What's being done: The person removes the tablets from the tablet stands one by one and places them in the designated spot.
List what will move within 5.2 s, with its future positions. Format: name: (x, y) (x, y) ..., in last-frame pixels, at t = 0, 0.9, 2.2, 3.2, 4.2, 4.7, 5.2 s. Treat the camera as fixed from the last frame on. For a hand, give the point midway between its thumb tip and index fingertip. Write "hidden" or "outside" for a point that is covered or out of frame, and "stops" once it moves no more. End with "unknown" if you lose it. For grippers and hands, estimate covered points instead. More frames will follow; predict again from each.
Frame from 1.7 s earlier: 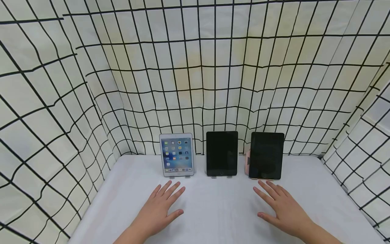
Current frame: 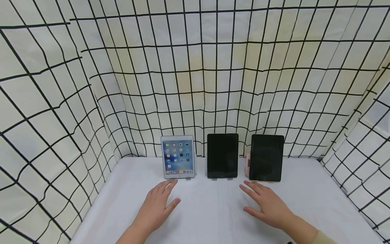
left hand: (172, 188) (166, 182) (156, 174) (155, 169) (155, 161) (157, 158) (158, 156)
right hand: (233, 197) (224, 194) (206, 183) (198, 173) (190, 162) (187, 158) (185, 154)

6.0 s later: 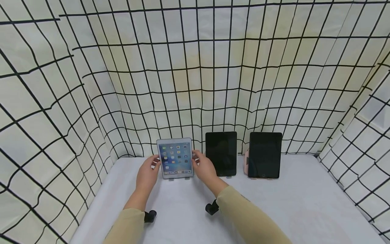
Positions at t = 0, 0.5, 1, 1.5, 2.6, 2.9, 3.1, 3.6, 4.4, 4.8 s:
white tablet with lit screen: (175, 158) (176, 158) (176, 159) (176, 159) (183, 170) (184, 171) (184, 173) (182, 179) (176, 192) (174, 200)
left hand: (152, 158) (152, 158) (152, 159) (151, 160) (157, 167) (158, 168) (158, 169) (156, 174) (150, 186) (150, 193)
right hand: (184, 155) (184, 156) (184, 156) (185, 155) (193, 162) (194, 163) (193, 165) (191, 170) (186, 184) (185, 191)

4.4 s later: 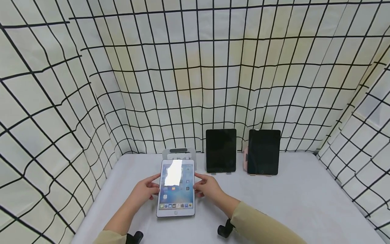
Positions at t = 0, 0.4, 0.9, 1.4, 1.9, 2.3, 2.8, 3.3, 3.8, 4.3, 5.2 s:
white tablet with lit screen: (177, 186) (175, 194) (175, 200) stops
left hand: (152, 181) (152, 187) (152, 194) (151, 198) (152, 197) (152, 197) (152, 198) (152, 198) (152, 197) (152, 192) (169, 182)
right hand: (187, 179) (185, 186) (185, 193) (183, 197) (183, 195) (183, 195) (184, 198) (183, 199) (184, 199) (187, 196) (206, 186)

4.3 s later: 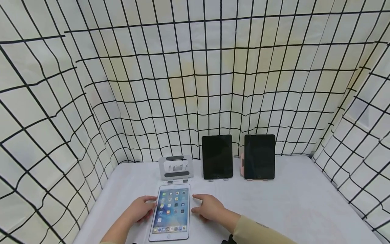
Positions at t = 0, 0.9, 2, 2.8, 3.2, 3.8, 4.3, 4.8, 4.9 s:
left hand: (149, 201) (166, 190) (178, 183) (183, 174) (186, 169) (190, 164) (193, 158) (197, 155) (197, 154)
right hand: (185, 203) (203, 192) (228, 184) (231, 175) (231, 168) (227, 161) (225, 156) (224, 153) (224, 152)

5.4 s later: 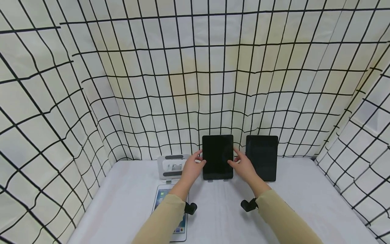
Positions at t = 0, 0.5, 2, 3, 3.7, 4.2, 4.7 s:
black tablet: (218, 157) (218, 158) (218, 158) (218, 159) (219, 163) (219, 165) (220, 169)
left hand: (196, 154) (196, 156) (195, 155) (195, 155) (195, 159) (196, 161) (195, 164)
right hand: (223, 153) (224, 154) (226, 155) (226, 155) (227, 158) (228, 161) (228, 164)

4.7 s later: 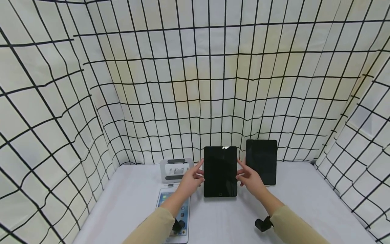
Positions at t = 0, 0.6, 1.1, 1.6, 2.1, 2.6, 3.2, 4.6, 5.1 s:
black tablet: (221, 171) (222, 179) (221, 188) (222, 196) (223, 203) (223, 209) (225, 212) stops
left hand: (197, 167) (197, 175) (197, 183) (197, 192) (197, 198) (198, 205) (199, 208) stops
right hand: (229, 167) (230, 174) (230, 182) (230, 190) (230, 196) (231, 201) (232, 204) stops

